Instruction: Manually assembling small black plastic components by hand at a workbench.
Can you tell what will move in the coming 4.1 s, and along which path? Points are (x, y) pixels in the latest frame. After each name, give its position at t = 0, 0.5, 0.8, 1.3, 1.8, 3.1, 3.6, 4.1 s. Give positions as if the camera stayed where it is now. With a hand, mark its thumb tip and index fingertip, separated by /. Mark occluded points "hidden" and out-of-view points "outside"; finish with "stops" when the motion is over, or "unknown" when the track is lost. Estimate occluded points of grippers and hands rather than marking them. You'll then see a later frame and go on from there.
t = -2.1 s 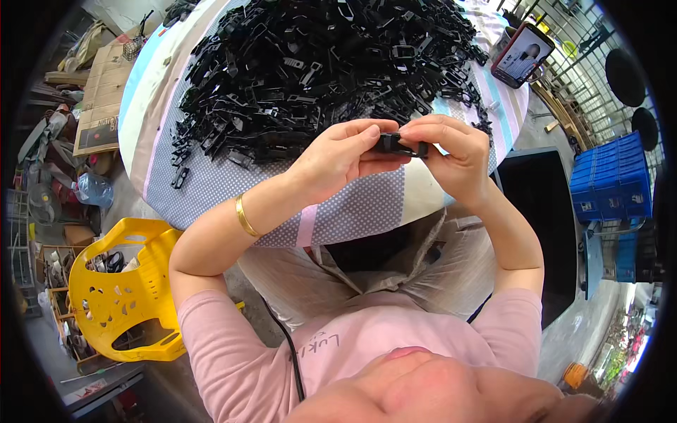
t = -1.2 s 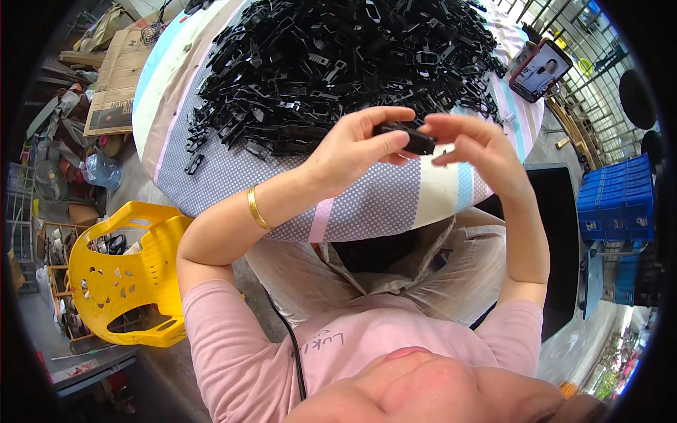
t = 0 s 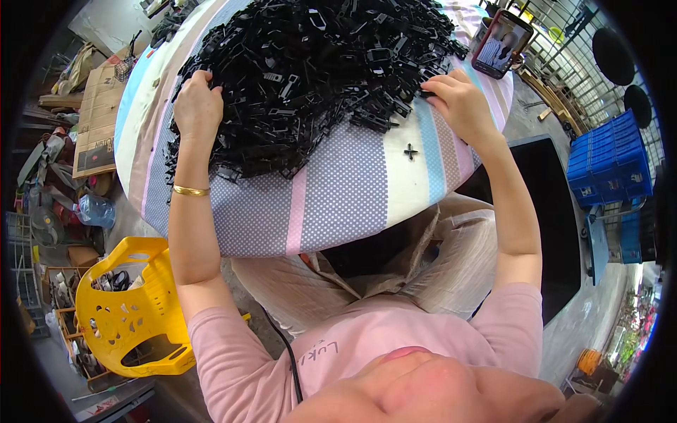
black plastic clip: hidden (354, 113) (357, 130) (356, 152) (364, 133) (353, 134) (370, 152) (365, 153)
small black slotted plastic piece: (427, 94) (398, 115) (371, 127) hidden hidden hidden hidden hidden
left hand: (216, 86)/(204, 79) (335, 118)/(338, 102) (351, 133)/(358, 115) (357, 160)/(365, 138) (348, 135)/(356, 121) (349, 134)/(361, 115) (355, 143)/(368, 133) (357, 146)/(370, 143)
right hand: (433, 98)/(427, 84) (414, 125)/(409, 109) (385, 145)/(379, 134) (380, 169)/(360, 156) (381, 140)/(373, 112) (370, 150)/(361, 122) (407, 87)/(409, 81) (372, 147)/(371, 141)

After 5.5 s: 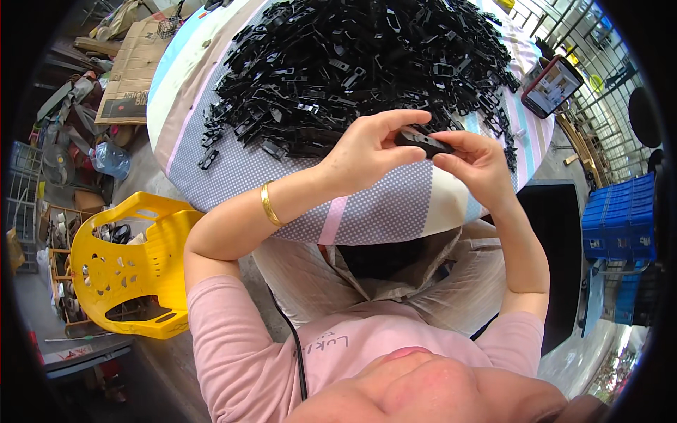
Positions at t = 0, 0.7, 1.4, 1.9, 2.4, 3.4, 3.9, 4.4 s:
black plastic clip: hidden hidden (425, 134) (416, 133) (412, 142) (414, 144) (412, 146) (419, 149)
small black slotted plastic piece: hidden (460, 125) (465, 124) (433, 134) hidden hidden hidden hidden
left hand: (421, 153)/(427, 119) (260, 48)/(249, 45) (405, 131)/(413, 124) (403, 133)/(414, 118) (407, 145)/(415, 122) (403, 137)/(415, 124) (411, 146)/(411, 118) (416, 157)/(425, 125)
right hand: (436, 161)/(432, 137) (474, 128)/(473, 118) (471, 129)/(471, 125) (440, 141)/(445, 141) (439, 144)/(447, 146) (426, 145)/(427, 139) (433, 153)/(448, 130) (437, 164)/(431, 152)

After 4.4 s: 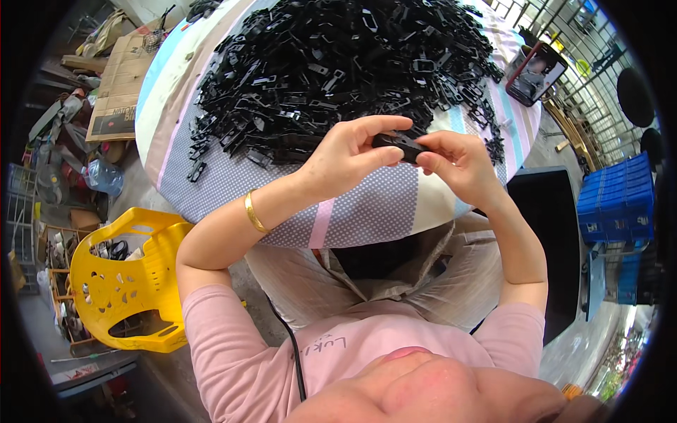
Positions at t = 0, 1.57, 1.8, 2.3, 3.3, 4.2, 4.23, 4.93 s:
small black slotted plastic piece: hidden (425, 124) (413, 132) hidden hidden hidden hidden hidden
left hand: (399, 155)/(407, 122) (378, 143)/(390, 125) (381, 139)/(390, 118) (390, 159)/(402, 124) (382, 122)/(388, 108) (378, 119)/(391, 113) (377, 120)/(391, 114) (394, 139)/(398, 105)
right hand: (421, 161)/(414, 148) (441, 126)/(433, 101) (426, 142)/(420, 116) (418, 148)/(413, 126) (429, 73)/(422, 55) (411, 150)/(402, 121) (411, 150)/(402, 121) (413, 154)/(404, 130)

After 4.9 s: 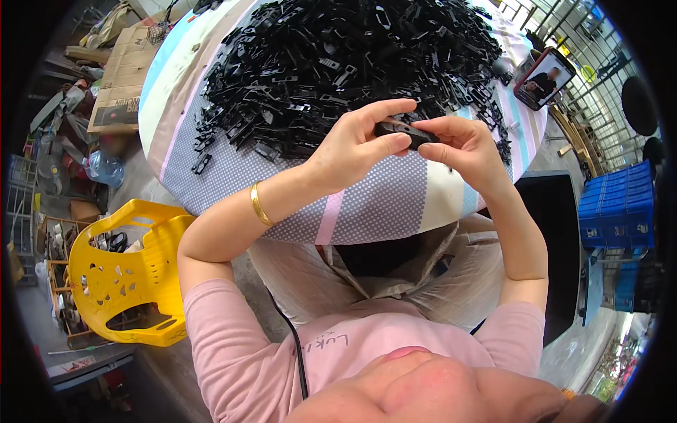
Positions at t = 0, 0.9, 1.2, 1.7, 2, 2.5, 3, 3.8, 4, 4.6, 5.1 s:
black plastic clip: hidden (324, 46) (394, 128) (394, 144) (398, 136) (400, 126) (403, 127) (395, 132) (409, 133) (405, 134) (408, 129)
left hand: (404, 137)/(408, 104) (330, 58)/(331, 39) (391, 137)/(396, 117) (389, 155)/(394, 139) (396, 149)/(400, 131) (395, 137)/(400, 116) (395, 137)/(398, 117) (396, 134)/(398, 105) (403, 136)/(409, 111) (394, 128)/(406, 117) (389, 123)/(401, 112)
right hand: (422, 153)/(413, 129) (427, 136)/(430, 121) (435, 131)/(431, 116) (422, 134)/(424, 128) (444, 115)/(449, 115) (430, 125)/(432, 132) (430, 125)/(435, 135) (419, 133)/(437, 136) (456, 81)/(455, 82) (462, 78)/(456, 59) (422, 145)/(418, 119)

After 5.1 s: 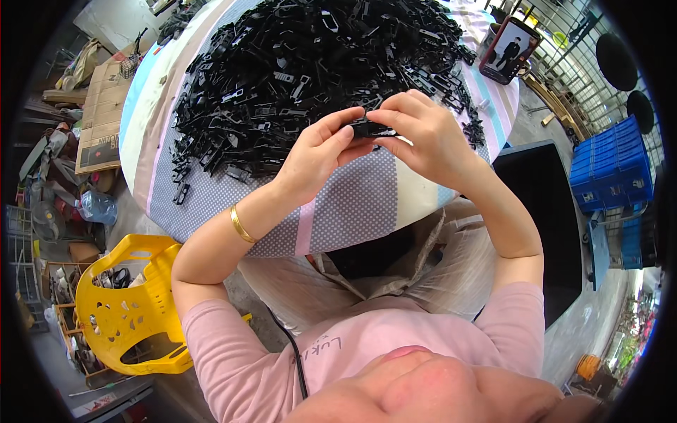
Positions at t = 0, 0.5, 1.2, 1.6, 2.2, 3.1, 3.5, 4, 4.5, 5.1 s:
black plastic clip: hidden hidden hidden hidden hidden (364, 132) (367, 131) (377, 145) (372, 138) (371, 126)
small black slotted plastic piece: hidden hidden (372, 140) (375, 160) (380, 146) (381, 126) hidden hidden hidden hidden
left hand: (348, 125)/(361, 112) (356, 135)/(357, 106) (391, 242)/(421, 236) (250, 71)/(253, 59) (255, 65)/(258, 52) (365, 141)/(357, 121) (360, 140)/(363, 104) (370, 143)/(375, 124) (363, 135)/(372, 121) (354, 123)/(368, 112)
right hand: (384, 142)/(375, 116) (372, 149)/(362, 124) (371, 153)/(376, 134) (389, 163)/(387, 154) (389, 149)/(394, 144) (391, 124)/(396, 125) (378, 139)/(398, 136) (445, 81)/(447, 74) (445, 79)/(440, 69) (403, 124)/(399, 97)

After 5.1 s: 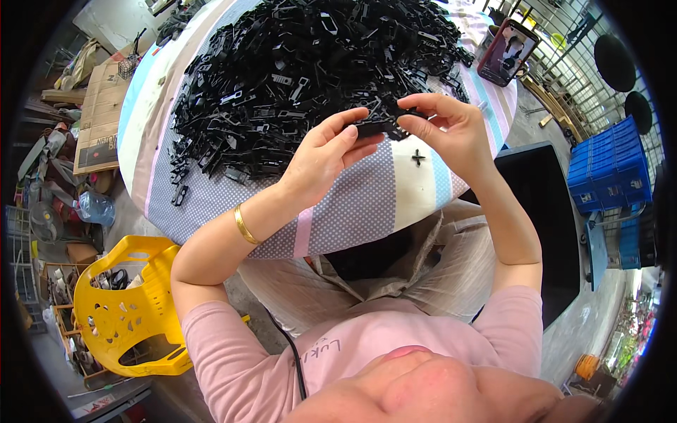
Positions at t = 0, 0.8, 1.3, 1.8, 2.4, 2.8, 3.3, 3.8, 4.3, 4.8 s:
black plastic clip: (370, 128) (370, 133) (375, 135) (407, 243) hidden hidden hidden hidden hidden hidden
black plastic clip: hidden hidden hidden hidden (314, 83) (379, 176) (374, 159) (370, 146) (360, 137) (356, 130)
left hand: (353, 126)/(368, 114) (367, 141)/(365, 113) (368, 144)/(373, 100) (248, 81)/(236, 80) (300, 98)/(295, 85) (374, 185)/(384, 169) (372, 171)/(381, 155) (368, 152)/(370, 140) (361, 146)/(366, 121) (351, 132)/(369, 112)
right hand: (402, 126)/(399, 99) (379, 138)/(390, 129) (394, 150)/(382, 128) (418, 243)/(411, 229) (428, 104)/(427, 89) (429, 110)/(423, 93) (427, 106)/(427, 97) (433, 92)/(431, 82) (394, 148)/(385, 137) (386, 148)/(376, 131)

